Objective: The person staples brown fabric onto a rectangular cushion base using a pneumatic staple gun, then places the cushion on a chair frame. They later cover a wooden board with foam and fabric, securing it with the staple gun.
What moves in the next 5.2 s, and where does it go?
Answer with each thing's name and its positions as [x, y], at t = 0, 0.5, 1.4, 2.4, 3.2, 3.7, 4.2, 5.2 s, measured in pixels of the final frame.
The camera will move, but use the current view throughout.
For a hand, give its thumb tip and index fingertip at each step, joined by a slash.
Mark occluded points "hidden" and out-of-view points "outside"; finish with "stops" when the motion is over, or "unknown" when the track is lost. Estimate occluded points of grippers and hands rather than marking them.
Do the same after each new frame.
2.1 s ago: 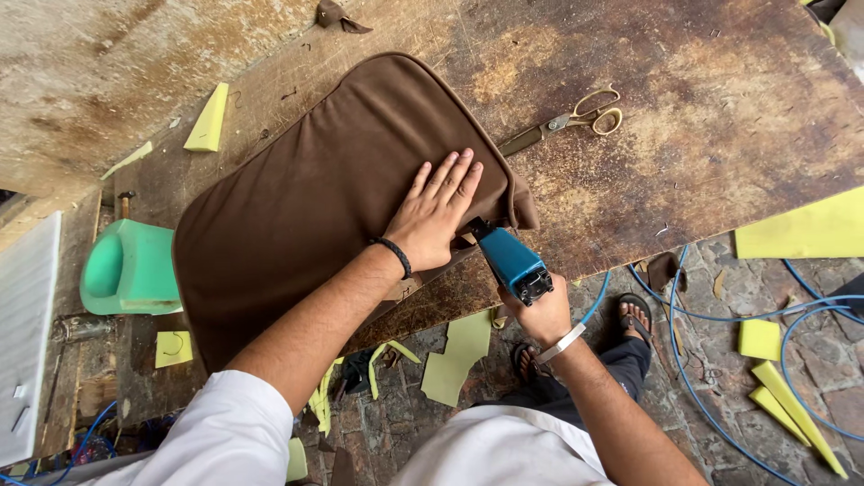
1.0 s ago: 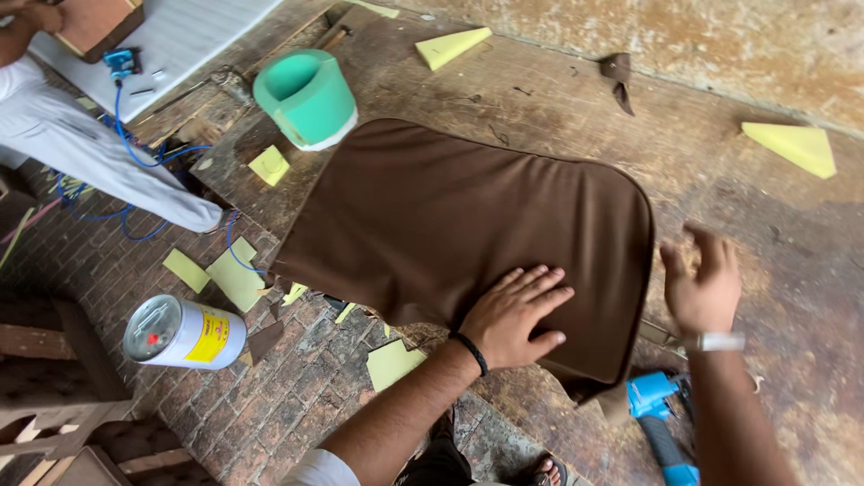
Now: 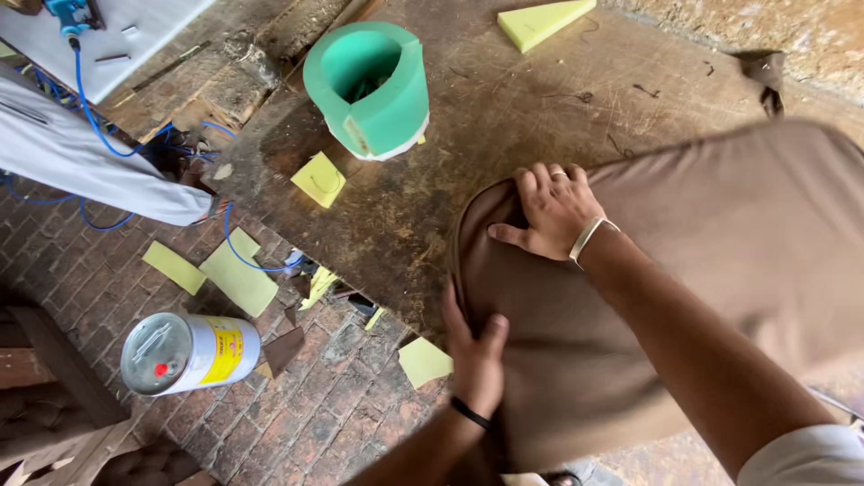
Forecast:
brown fabric-covered cushion: [668, 290] [761, 293] [742, 291] [725, 235] [750, 275] [764, 281] [735, 268] [712, 257]
left hand: [508, 319]/[452, 280] [591, 422]/[592, 405] [548, 316]/[567, 317] [782, 418]/[773, 407] [845, 450]/outside outside outside outside
right hand: [492, 232]/[529, 182] [586, 402]/[581, 316] [632, 425]/[632, 402] [819, 448]/[823, 431] [816, 425]/[819, 416] outside outside outside

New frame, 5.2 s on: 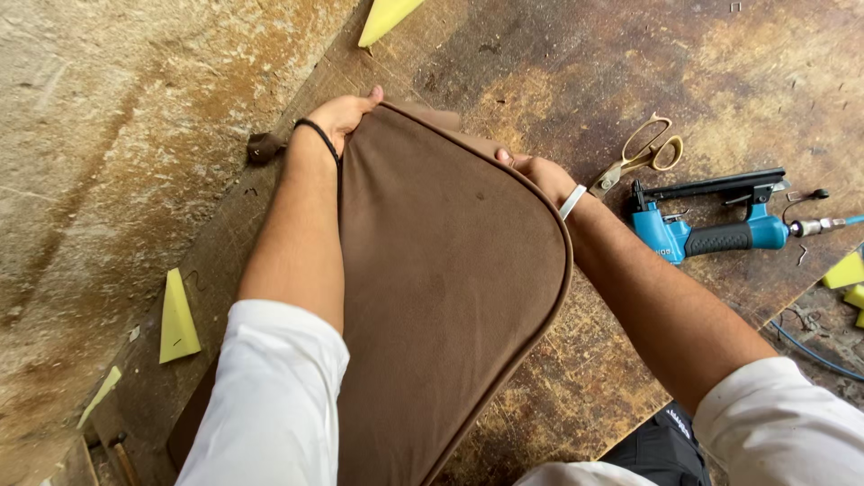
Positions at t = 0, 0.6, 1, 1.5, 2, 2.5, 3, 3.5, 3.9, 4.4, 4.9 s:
brown fabric-covered cushion: [391, 304] [379, 327] [386, 326] [405, 331] [413, 333] [405, 338] [406, 338] [442, 393] [431, 402] [426, 402] [429, 386]
blue pneumatic staple gun: [706, 220] [706, 220] [706, 220] [706, 220] [711, 236] [620, 307] [629, 326] [593, 399] [587, 400] [618, 362] [632, 353]
left hand: [382, 92]/[372, 114] [583, 286]/[557, 209] [562, 246]/[507, 176] [555, 253]/[505, 179] [544, 257]/[497, 188] [540, 256]/[497, 189] [550, 241]/[514, 175] [523, 359]/[530, 296] [517, 363]/[530, 296] stops
right hand: [499, 150]/[487, 175] [492, 177]/[479, 185] [467, 206]/[469, 177] [576, 195]/[579, 197] [675, 278]/[694, 227] [614, 314]/[596, 303] [615, 338]/[621, 338] [571, 416]/[562, 395] [566, 411]/[557, 390] [602, 371]/[590, 360] [614, 366]/[600, 355]

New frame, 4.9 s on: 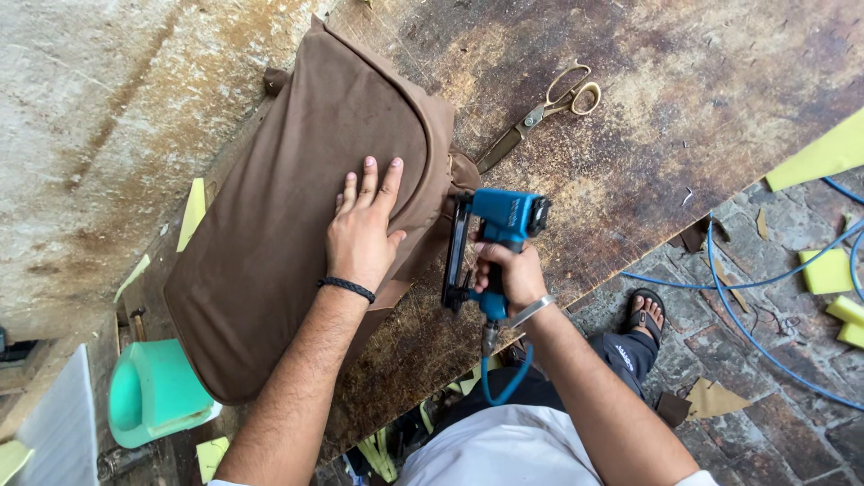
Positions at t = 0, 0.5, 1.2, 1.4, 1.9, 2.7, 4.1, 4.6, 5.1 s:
brown fabric-covered cushion: [313, 219] [312, 215] [275, 260] [275, 281] [265, 202] [246, 208] [250, 219] [250, 217] [242, 216]
blue pneumatic staple gun: [495, 243] [533, 179] [585, 189] stops
left hand: [404, 236]/[397, 162] [455, 186]/[390, 131] [438, 290]/[402, 238] [422, 338]/[394, 288] [250, 367]/[218, 360] [319, 364]/[305, 364] [349, 355]/[341, 370] [349, 354]/[341, 370] [274, 392]/[273, 380]
right hand: [477, 249]/[473, 244] [547, 202]/[547, 168] [317, 129]/[304, 89] [316, 185]/[340, 152] [382, 407]/[354, 375] [329, 358]/[292, 339] [319, 340]/[313, 340] [312, 337]/[326, 331] [316, 342]/[322, 345]

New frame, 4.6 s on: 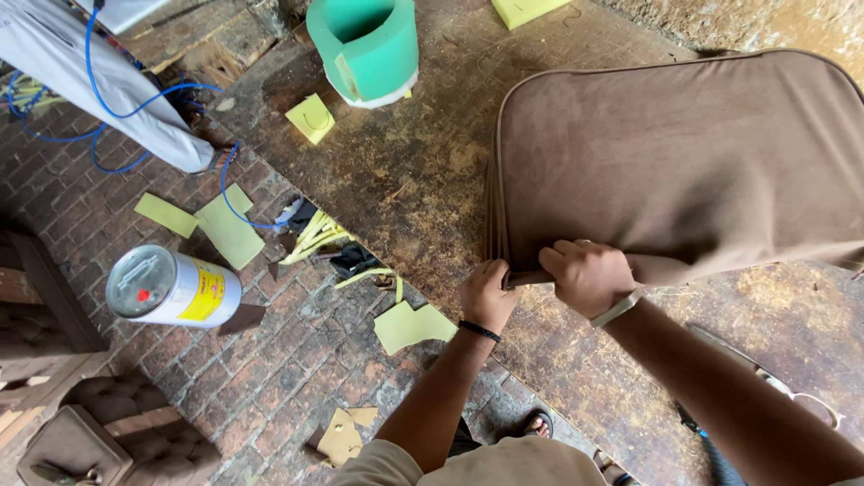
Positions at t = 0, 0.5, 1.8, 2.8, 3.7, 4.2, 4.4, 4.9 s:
brown fabric-covered cushion: [675, 169] [693, 174] [693, 210] [652, 212] [661, 210] [704, 171] [695, 180] [711, 175]
blue pneumatic staple gun: [709, 448] [709, 448] [696, 403] [548, 325] [553, 334] [612, 363] [622, 372] [622, 372]
left hand: [515, 275]/[504, 276] [513, 254]/[509, 238] [533, 270]/[579, 220] [501, 259]/[583, 215] [494, 264]/[588, 216] [668, 291]/[712, 204] [685, 253]/[736, 198] [675, 258]/[705, 225]
right hand: [549, 256]/[558, 266] [554, 267]/[553, 274] [669, 430]/[715, 428] [551, 346]/[556, 311] [553, 349]/[558, 313] [610, 372]/[628, 334] [718, 308]/[777, 275] [777, 251]/[765, 232]

